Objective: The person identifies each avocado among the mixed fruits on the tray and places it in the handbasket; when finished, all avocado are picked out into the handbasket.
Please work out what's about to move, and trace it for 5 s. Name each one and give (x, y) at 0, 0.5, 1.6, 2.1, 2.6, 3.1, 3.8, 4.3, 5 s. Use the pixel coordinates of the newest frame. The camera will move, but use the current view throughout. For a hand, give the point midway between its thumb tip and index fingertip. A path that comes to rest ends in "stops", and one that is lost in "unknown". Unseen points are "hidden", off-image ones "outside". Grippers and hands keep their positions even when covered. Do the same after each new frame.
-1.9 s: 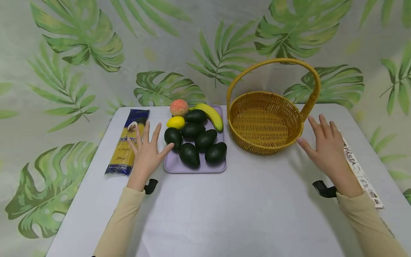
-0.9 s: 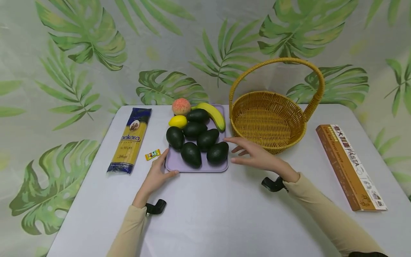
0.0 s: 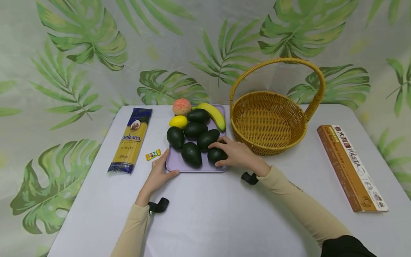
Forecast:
dark green avocado: (217, 155) (219, 152) (256, 106) (252, 105) (250, 110) stops
dark green avocado: (208, 139) (208, 139) (208, 139) (208, 139) (208, 139) (208, 139) (208, 139) (213, 145) (214, 149)
right hand: (215, 156) (220, 154) (254, 106) (251, 106) (255, 108) (261, 106) (225, 135) (213, 146) (212, 148)

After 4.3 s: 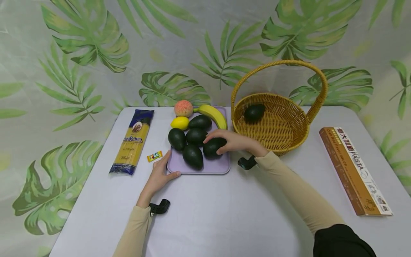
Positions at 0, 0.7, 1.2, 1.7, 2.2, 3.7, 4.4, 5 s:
dark green avocado: (215, 147) (215, 150) (234, 132) (277, 112) (277, 109) (272, 114) stops
right hand: (214, 147) (214, 150) (234, 129) (278, 105) (275, 105) (271, 111) (220, 141) (194, 156)

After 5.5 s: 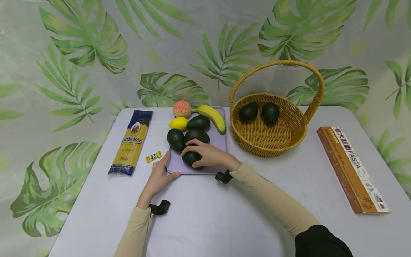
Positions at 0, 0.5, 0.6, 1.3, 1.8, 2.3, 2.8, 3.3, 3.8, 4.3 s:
dark green avocado: (192, 158) (207, 153) (214, 150) (283, 121) (286, 121) (284, 125) stops
right hand: (191, 160) (208, 153) (215, 149) (283, 118) (284, 119) (282, 124) (283, 123) (262, 127) (218, 135) (196, 138)

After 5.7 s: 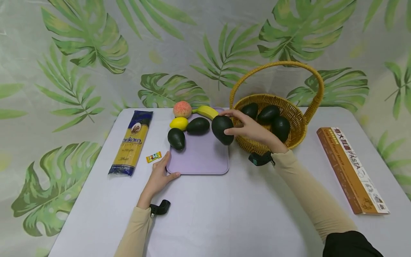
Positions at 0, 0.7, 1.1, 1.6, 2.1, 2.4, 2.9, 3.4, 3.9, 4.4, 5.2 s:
dark green avocado: (222, 129) (262, 121) (254, 124) (244, 128) stops
dark green avocado: (177, 139) (177, 139) (177, 139) (177, 139) (177, 139) (177, 139) (177, 139) (176, 138) (176, 139) (187, 136) (272, 126)
right hand: (225, 123) (264, 114) (255, 118) (247, 124) (254, 120) (244, 120) (204, 132) (181, 136) (174, 140) (186, 136) (272, 122)

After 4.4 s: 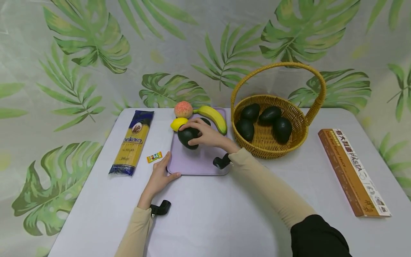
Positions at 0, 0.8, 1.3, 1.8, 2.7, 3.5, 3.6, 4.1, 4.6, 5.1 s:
dark green avocado: (188, 136) (273, 127) (274, 125) (263, 129) stops
dark green avocado: (204, 122) (204, 122) (204, 122) (204, 122) (204, 122) (204, 122) (204, 122) (198, 126) (198, 124) (231, 127)
right hand: (187, 136) (274, 123) (272, 123) (265, 127) (253, 123) (204, 122) (204, 122) (199, 123) (199, 123) (232, 125)

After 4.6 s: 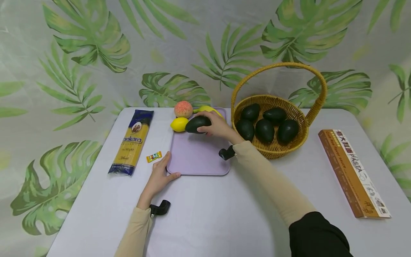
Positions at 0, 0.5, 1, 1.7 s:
dark green avocado: (198, 124) (232, 128) (279, 131) (269, 143)
right hand: (199, 123) (232, 125) (281, 127) (271, 139)

